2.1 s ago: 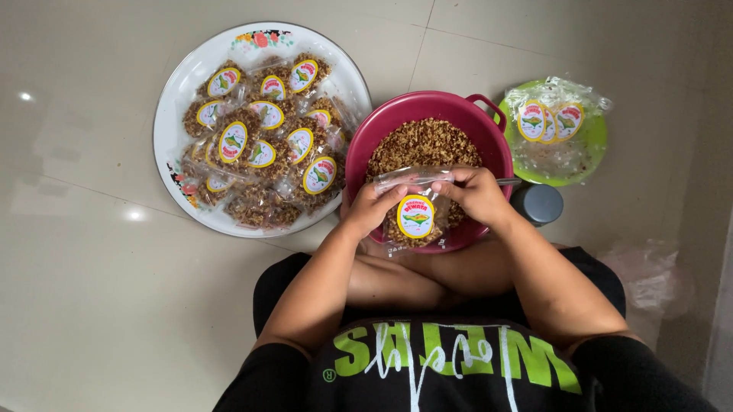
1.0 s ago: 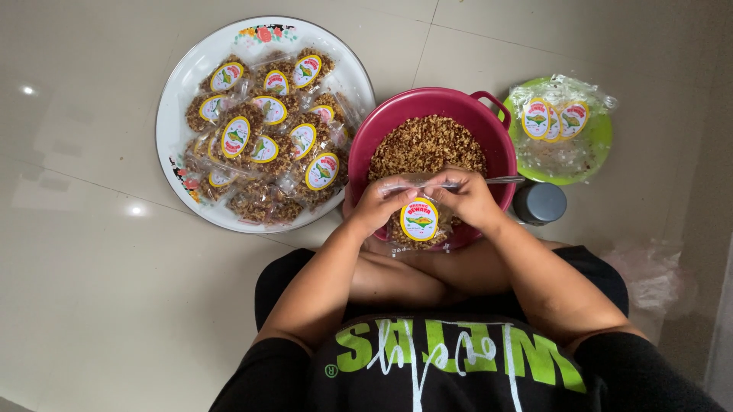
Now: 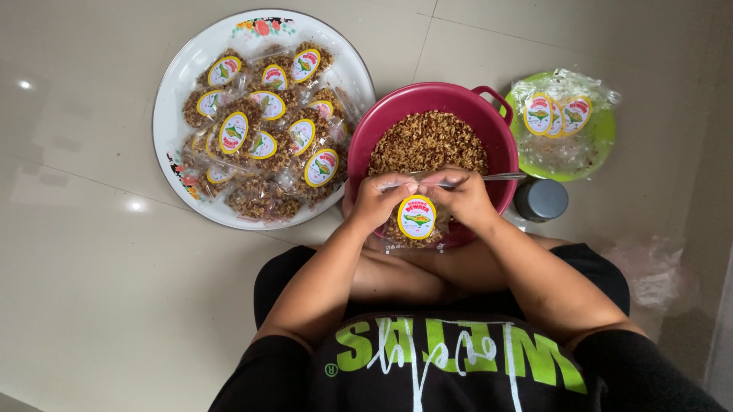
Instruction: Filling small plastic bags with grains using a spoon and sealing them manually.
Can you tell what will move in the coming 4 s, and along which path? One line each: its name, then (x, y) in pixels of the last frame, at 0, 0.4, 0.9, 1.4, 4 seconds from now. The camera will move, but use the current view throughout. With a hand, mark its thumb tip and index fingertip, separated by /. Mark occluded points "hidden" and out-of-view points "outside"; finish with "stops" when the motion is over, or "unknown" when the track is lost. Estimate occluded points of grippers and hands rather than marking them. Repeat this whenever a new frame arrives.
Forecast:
clear zip bag of grains with yellow oval label: (416, 214) (421, 210) (423, 196) (374, 153) (390, 156)
left hand: (416, 188)/(415, 183) (414, 184)/(412, 184) (428, 205)/(426, 189) (370, 159)/(368, 147) (386, 161)/(384, 154)
right hand: (420, 192)/(422, 183) (424, 183)/(424, 180) (439, 163)/(440, 167) (442, 200)/(445, 199) outside

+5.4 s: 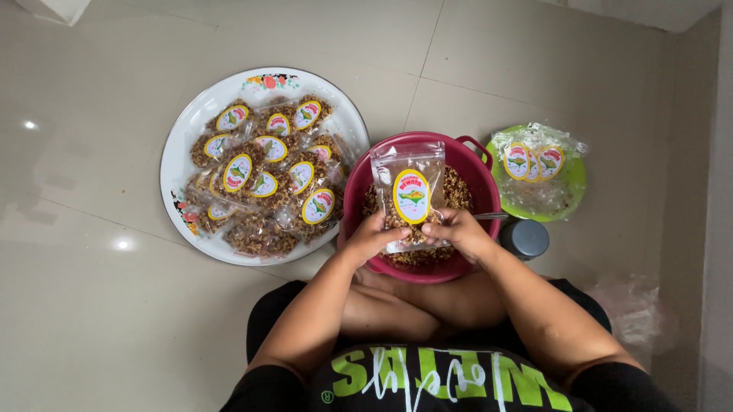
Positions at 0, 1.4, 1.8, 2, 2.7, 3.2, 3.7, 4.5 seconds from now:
clear zip bag of grains with yellow oval label: (411, 196) (417, 211) (409, 212) (410, 211) (413, 220) (413, 229) (414, 238) (411, 242)
left hand: (410, 228)/(407, 211) (418, 233)/(410, 236) (414, 226)/(400, 233) (414, 221)/(399, 231) (417, 233)/(406, 238) (416, 234)/(411, 238) (419, 227)/(409, 242) (417, 220)/(402, 237)
right hand: (417, 229)/(422, 225) (409, 237)/(412, 229) (415, 217)/(416, 235) (423, 208)/(419, 234) (408, 234)/(411, 229) (409, 230)/(411, 225) (408, 225)/(408, 228) (406, 225)/(407, 221)

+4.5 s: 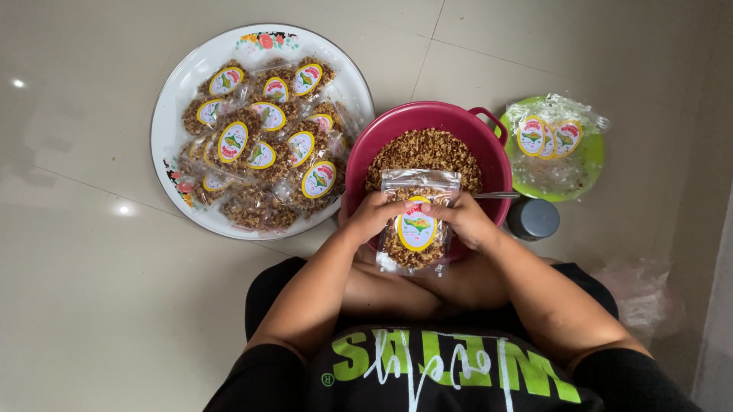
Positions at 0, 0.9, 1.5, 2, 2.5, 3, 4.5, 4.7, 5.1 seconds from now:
clear zip bag of grains with yellow oval label: (417, 222) (422, 221) (430, 192) (420, 176) (422, 180) (423, 187) (418, 208) (421, 211) (422, 218)
left hand: (425, 200)/(408, 216) (430, 198)/(418, 218) (422, 218)/(424, 205) (417, 213)/(415, 185) (417, 208)/(416, 188) (420, 207)/(417, 199) (430, 204)/(410, 219) (429, 201)/(421, 210) (428, 202)/(426, 204)
right hand: (412, 203)/(413, 199) (429, 187)/(426, 198) (438, 171)/(429, 187) (420, 219)/(425, 212) (416, 211)/(420, 205) (416, 210)/(418, 198) (417, 204)/(419, 204) (416, 205)/(420, 207) (415, 199)/(417, 205)

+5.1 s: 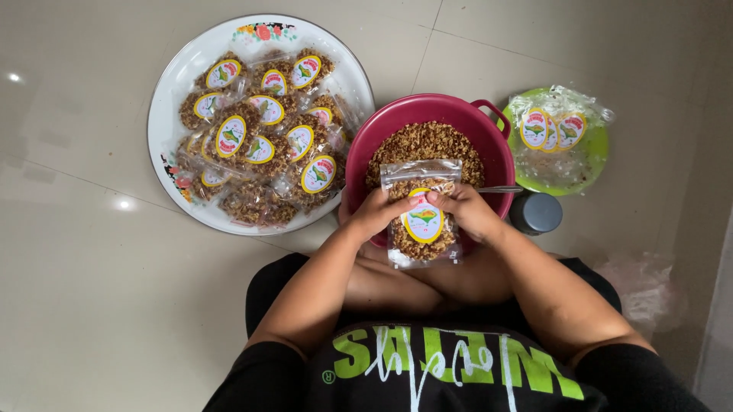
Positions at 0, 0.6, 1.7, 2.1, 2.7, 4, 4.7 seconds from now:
clear zip bag of grains with yellow oval label: (423, 213) (418, 215) (419, 177) (419, 177) (418, 180) (421, 194) (400, 151)
left hand: (429, 196)/(427, 198) (420, 192)/(418, 204) (421, 215)/(418, 184) (418, 217)/(415, 177) (416, 207)/(413, 185) (425, 199)/(422, 196) (381, 183)/(373, 152)
right hand: (416, 193)/(418, 199) (415, 192)/(413, 201) (420, 212)/(425, 207) (419, 214)/(424, 206) (417, 198)/(419, 197) (420, 192)/(421, 190) (466, 159)/(439, 170)

